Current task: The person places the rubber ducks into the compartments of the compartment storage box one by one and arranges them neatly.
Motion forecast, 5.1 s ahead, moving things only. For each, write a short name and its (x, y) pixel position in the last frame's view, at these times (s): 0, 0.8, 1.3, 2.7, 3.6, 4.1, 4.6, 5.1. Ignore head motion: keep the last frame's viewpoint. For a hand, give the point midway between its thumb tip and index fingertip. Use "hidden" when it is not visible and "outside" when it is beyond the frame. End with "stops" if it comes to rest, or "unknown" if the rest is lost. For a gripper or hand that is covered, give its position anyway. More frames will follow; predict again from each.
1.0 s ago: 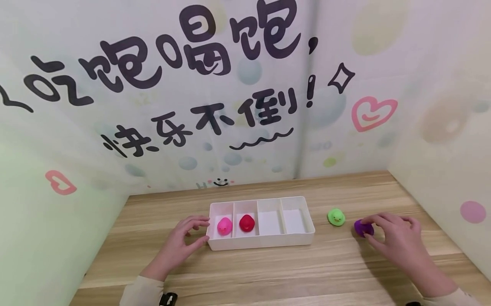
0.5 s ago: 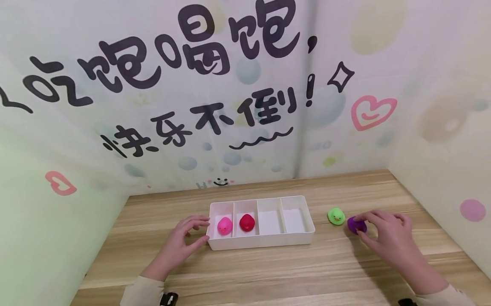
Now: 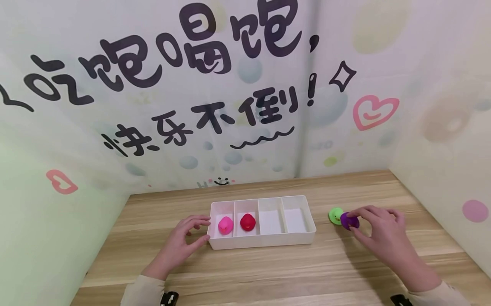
purple rubber duck: (350, 221) (330, 212) (313, 210) (282, 211) (272, 214) (271, 217) stops
right hand: (349, 224) (330, 214) (315, 213) (281, 214) (271, 215) (269, 218) stops

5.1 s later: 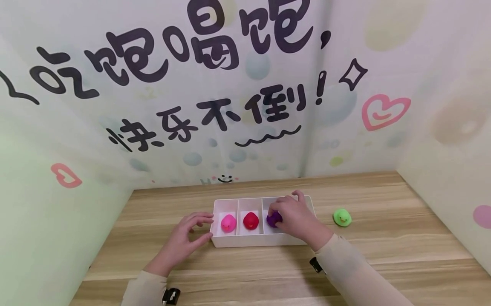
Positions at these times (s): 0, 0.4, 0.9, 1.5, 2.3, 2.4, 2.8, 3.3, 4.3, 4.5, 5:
right hand: (273, 221) (274, 220) (274, 217) (292, 213) (321, 209) (324, 210) (334, 215) (342, 218) stops

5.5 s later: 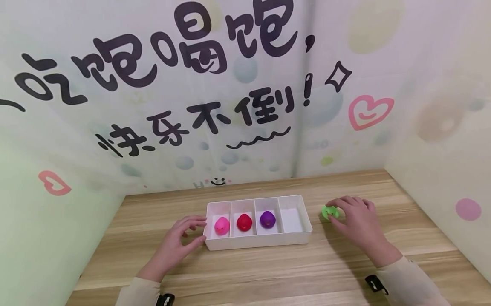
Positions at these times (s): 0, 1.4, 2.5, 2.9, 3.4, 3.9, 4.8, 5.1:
green rubber duck: (331, 212) (318, 205) (300, 207) (295, 208) (293, 210) (293, 212) stops
right hand: (327, 212) (314, 207) (298, 208) (292, 210) (291, 212) (291, 214) stops

